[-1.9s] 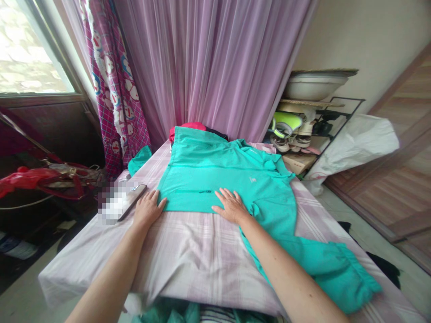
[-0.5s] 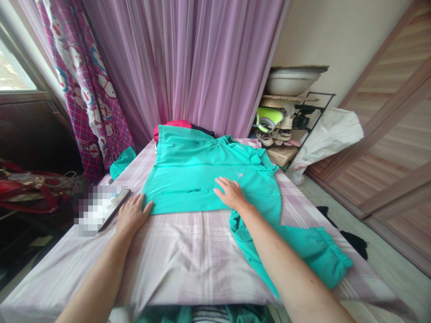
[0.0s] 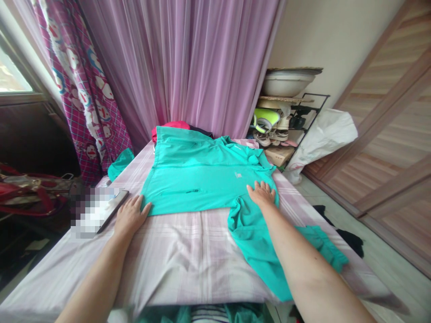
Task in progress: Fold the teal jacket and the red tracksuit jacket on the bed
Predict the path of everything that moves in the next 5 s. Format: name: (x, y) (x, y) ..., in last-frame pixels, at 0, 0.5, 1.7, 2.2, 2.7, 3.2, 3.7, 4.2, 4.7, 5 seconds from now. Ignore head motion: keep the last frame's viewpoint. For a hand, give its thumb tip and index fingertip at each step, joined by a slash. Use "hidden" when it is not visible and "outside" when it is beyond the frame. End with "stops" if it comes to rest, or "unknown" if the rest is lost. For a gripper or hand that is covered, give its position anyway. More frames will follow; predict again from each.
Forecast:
teal jacket: (211, 177) (211, 177) (211, 177) (211, 177) (211, 177) (211, 177) (211, 177) (211, 177) (213, 174) (213, 167)
right hand: (249, 185)/(256, 182) (259, 189)/(262, 184) (261, 190)/(262, 185) (261, 189)/(262, 185) (261, 189)/(262, 185) (262, 192)/(261, 186) (278, 205)/(268, 198) (280, 206)/(269, 201) (276, 196)/(271, 199) (266, 174)/(266, 180)

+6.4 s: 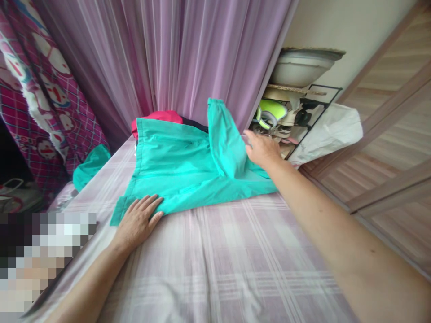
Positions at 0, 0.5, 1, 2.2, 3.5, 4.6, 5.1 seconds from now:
left hand: (163, 212)/(163, 199) (163, 214)/(161, 198) (163, 214)/(163, 199) (127, 207)/(123, 196) (197, 217)/(197, 202) (153, 210)/(154, 198) (152, 210)/(151, 198)

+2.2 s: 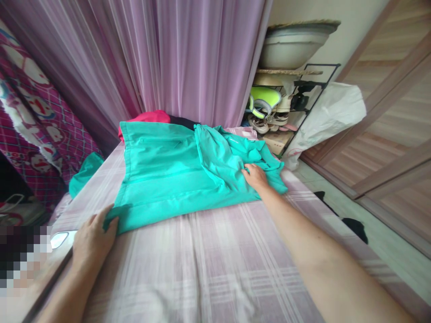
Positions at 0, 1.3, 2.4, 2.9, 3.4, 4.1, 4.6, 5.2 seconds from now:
teal jacket: (199, 174) (199, 173) (199, 173) (199, 173) (198, 172) (201, 173) (201, 185) (200, 185)
left hand: (116, 214)/(114, 203) (189, 218)/(189, 202) (144, 215)/(146, 202) (143, 215)/(143, 202) (142, 225)/(142, 215) (121, 226)/(132, 221) (120, 242)/(130, 234) (166, 227)/(169, 211)
right hand: (243, 167)/(243, 163) (261, 189)/(254, 180) (226, 196)/(225, 187) (226, 198)/(223, 186) (234, 206)/(227, 189) (271, 199)/(260, 197) (274, 215)/(263, 211) (222, 195)/(219, 187)

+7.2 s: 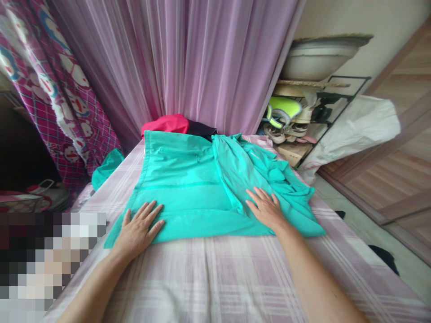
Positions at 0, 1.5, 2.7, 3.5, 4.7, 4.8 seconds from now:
left hand: (161, 221)/(163, 206) (163, 220)/(164, 206) (159, 219)/(161, 205) (228, 182)/(232, 170) (157, 191)/(163, 187) (155, 181)/(159, 176)
right hand: (248, 201)/(245, 192) (251, 200)/(248, 192) (239, 177)/(237, 172) (235, 209)/(230, 207) (275, 210)/(265, 204) (281, 206)/(270, 201)

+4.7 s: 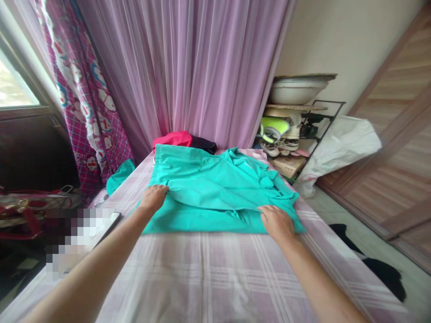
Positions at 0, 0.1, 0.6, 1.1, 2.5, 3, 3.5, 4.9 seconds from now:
left hand: (164, 192)/(169, 190) (163, 183)/(167, 180) (149, 221)/(155, 217) (147, 224)/(155, 218) (175, 208)/(170, 197) (166, 210)/(167, 199) (170, 226)/(171, 215) (170, 232)/(173, 216)
right hand: (264, 212)/(256, 208) (269, 209)/(260, 205) (275, 218)/(264, 212) (280, 222)/(265, 216) (238, 211)/(237, 202) (268, 216)/(265, 206) (278, 228)/(270, 220) (221, 206)/(220, 194)

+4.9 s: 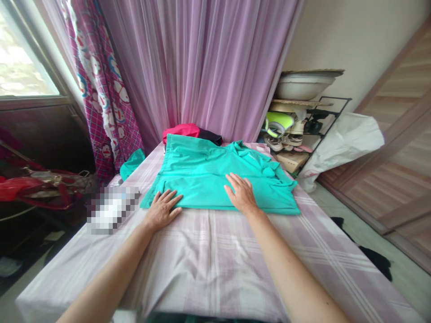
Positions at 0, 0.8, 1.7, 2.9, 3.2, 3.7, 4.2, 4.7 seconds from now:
left hand: (181, 208)/(183, 196) (180, 207)/(182, 196) (217, 220)/(221, 207) (220, 221)/(223, 212) (212, 220)/(214, 208) (172, 208)/(175, 201) (160, 205)/(170, 199) (153, 206)/(166, 201)
right hand: (226, 188)/(225, 178) (250, 201)/(250, 192) (239, 213)/(233, 211) (234, 216)/(228, 211) (235, 214)/(228, 211) (237, 212)/(229, 211) stops

